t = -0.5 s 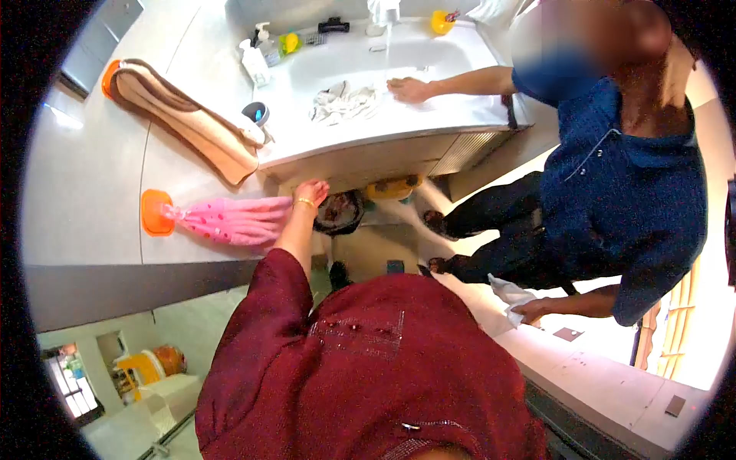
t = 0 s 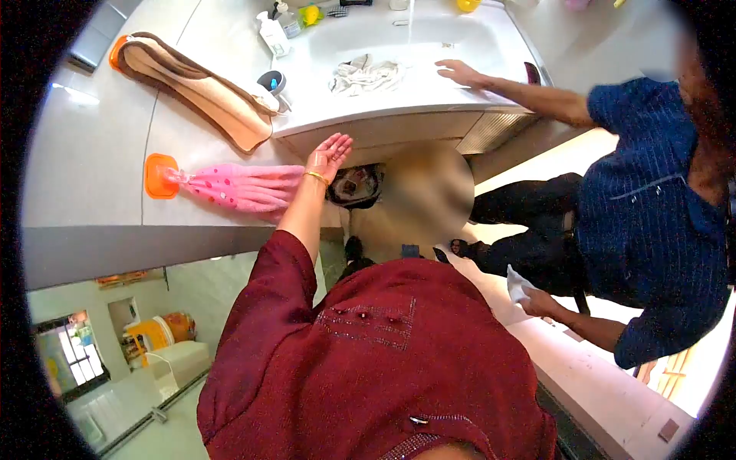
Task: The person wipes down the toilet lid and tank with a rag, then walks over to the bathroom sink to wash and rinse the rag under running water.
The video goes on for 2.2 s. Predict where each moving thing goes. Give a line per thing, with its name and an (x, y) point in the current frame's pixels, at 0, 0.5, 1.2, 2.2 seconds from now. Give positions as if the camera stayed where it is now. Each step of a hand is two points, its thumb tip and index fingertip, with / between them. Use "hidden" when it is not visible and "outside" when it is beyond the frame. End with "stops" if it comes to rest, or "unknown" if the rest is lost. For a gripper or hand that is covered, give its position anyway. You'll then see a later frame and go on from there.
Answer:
left hand: (335, 147)/(338, 135) (334, 148)/(335, 136) (335, 155)/(338, 144) (333, 312)/(334, 311)
right hand: (474, 297)/(475, 300) (474, 288)/(477, 291) (344, 144)/(346, 142) (331, 166)/(328, 171)

